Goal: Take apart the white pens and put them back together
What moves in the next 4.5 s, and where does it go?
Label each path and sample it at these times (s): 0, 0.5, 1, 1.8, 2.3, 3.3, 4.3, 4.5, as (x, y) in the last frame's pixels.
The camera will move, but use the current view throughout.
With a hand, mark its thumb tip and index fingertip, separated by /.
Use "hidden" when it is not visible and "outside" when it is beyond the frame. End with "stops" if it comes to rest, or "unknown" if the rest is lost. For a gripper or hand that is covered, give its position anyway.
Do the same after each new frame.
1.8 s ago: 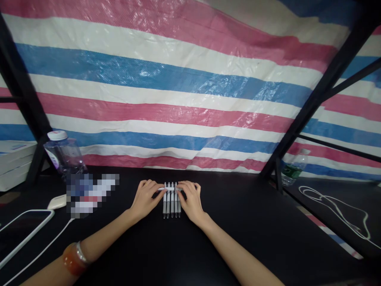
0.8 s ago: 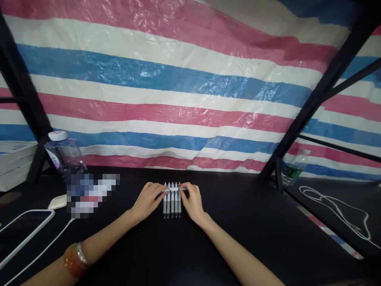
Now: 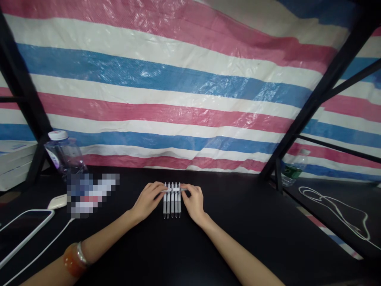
white retractable pen: (173, 189) (170, 190) (156, 175) (148, 173) (153, 173) (167, 180) (169, 186) (169, 186)
left hand: (165, 192)/(169, 188) (161, 186)/(159, 194) (151, 175)/(154, 182) (147, 174)/(151, 178) (151, 175)/(151, 178) (157, 181)/(157, 179) (160, 185)/(160, 182) (161, 187)/(160, 183)
right hand: (185, 190)/(180, 188) (187, 189)/(183, 189) (191, 182)/(190, 180) (195, 180)/(197, 180) (190, 181)/(196, 183) (185, 188)/(186, 186) (180, 189)/(179, 185) (179, 189)/(179, 185)

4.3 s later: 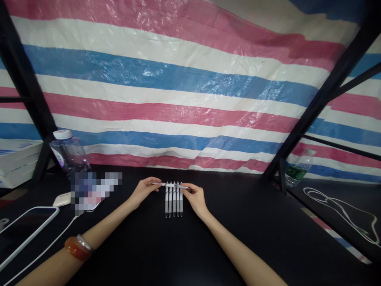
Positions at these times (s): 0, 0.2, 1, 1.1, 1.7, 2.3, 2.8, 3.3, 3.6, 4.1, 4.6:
left hand: (162, 185)/(161, 182) (163, 186)/(162, 183) (162, 181)/(158, 194) (163, 181)/(156, 197) (163, 182)/(156, 195) (163, 181)/(156, 193) (163, 182)/(160, 191) (164, 188)/(162, 185) stops
right hand: (182, 188)/(181, 184) (181, 188)/(180, 185) (183, 184)/(182, 195) (184, 183)/(185, 196) (183, 185)/(184, 188) (188, 183)/(189, 193) stops

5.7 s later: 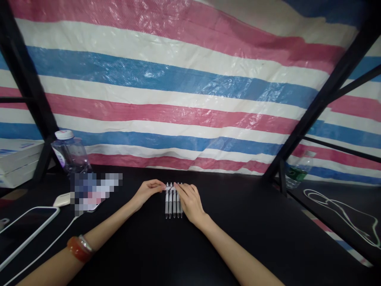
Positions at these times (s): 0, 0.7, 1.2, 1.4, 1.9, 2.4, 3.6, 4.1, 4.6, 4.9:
white retractable pen: (171, 188) (187, 188) (211, 173) (207, 175) (200, 191) (199, 195) (194, 199) (192, 200) (185, 199) (183, 196)
left hand: (166, 186)/(165, 186) (162, 179)/(165, 186) (161, 179)/(164, 187) (161, 179)/(164, 186) (162, 180)/(164, 187) (162, 180)/(164, 187) (162, 180)/(164, 187) (162, 180)/(164, 187) (166, 188)/(167, 185) (174, 205)/(176, 199)
right hand: (183, 193)/(174, 184) (184, 189)/(190, 191) (207, 174)/(202, 172) (205, 174)/(200, 174) (202, 176)/(202, 175) (200, 177)/(200, 175) (197, 178)/(198, 179) (196, 177)/(197, 180) (191, 179)/(196, 179) (185, 183)/(192, 183)

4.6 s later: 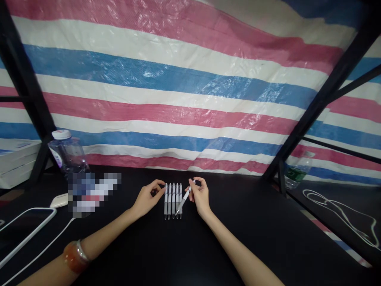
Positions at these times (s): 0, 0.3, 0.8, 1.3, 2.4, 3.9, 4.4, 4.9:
white retractable pen: (184, 199) (182, 196) (175, 196) (174, 195) (159, 201) stops
left hand: (165, 189)/(166, 186) (173, 206)/(175, 200) (172, 204)/(176, 196) (173, 202)/(172, 197) (163, 192)/(157, 200) (164, 191)/(159, 202) (165, 192)/(159, 199) (162, 189)/(158, 197)
right hand: (190, 179)/(195, 180) (184, 183)/(191, 183) (186, 183)/(184, 184) (182, 185)/(181, 187) (186, 186)/(183, 185) stops

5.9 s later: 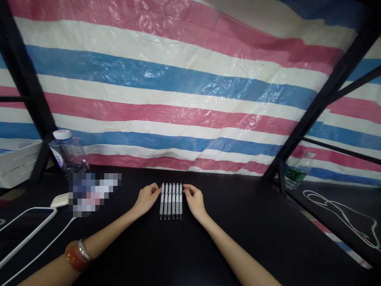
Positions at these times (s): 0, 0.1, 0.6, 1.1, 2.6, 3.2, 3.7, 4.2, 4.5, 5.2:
white retractable pen: (180, 201) (180, 201) (180, 201) (180, 201) (181, 201) (188, 196) (182, 183) (173, 189) stops
left hand: (161, 188)/(157, 195) (161, 188)/(157, 194) (160, 187)/(156, 193) (160, 186)/(156, 192) (159, 187)/(158, 189) (158, 185)/(157, 187) (157, 184)/(157, 176) (167, 190)/(167, 184) (163, 186)/(163, 185) (161, 182)/(159, 191)
right hand: (186, 189)/(183, 186) (186, 189)/(183, 186) (186, 188)/(183, 186) (186, 189)/(183, 186) (182, 197)/(184, 201) (188, 195)/(189, 194) (187, 188)/(185, 188) (179, 194)/(175, 188) (183, 190)/(179, 180) (183, 191)/(179, 188)

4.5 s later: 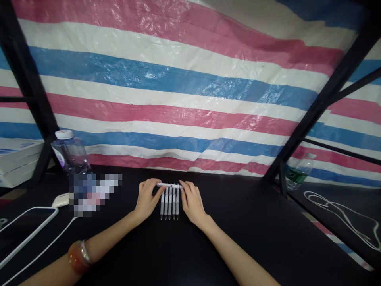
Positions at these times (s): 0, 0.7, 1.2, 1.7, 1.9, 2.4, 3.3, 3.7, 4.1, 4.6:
white retractable pen: (170, 186) (171, 189) (169, 189) (169, 188) (170, 190) (170, 190) (170, 189) (171, 192) (168, 188) (156, 177)
left hand: (164, 186)/(163, 185) (161, 183)/(160, 192) (160, 182)/(159, 191) (159, 181)/(159, 191) (160, 182)/(159, 192) (160, 182)/(159, 192) (168, 191)/(168, 188) (166, 188)/(164, 195) (162, 184)/(159, 194) (157, 181)/(157, 182)
right hand: (184, 191)/(179, 180) (184, 191)/(179, 189) (183, 192)/(178, 188) (182, 192)/(177, 188) (181, 193)/(177, 189) (182, 193)/(177, 190) (183, 192)/(175, 186) (185, 192)/(179, 192) (189, 191)/(180, 187) (187, 188)/(188, 181)

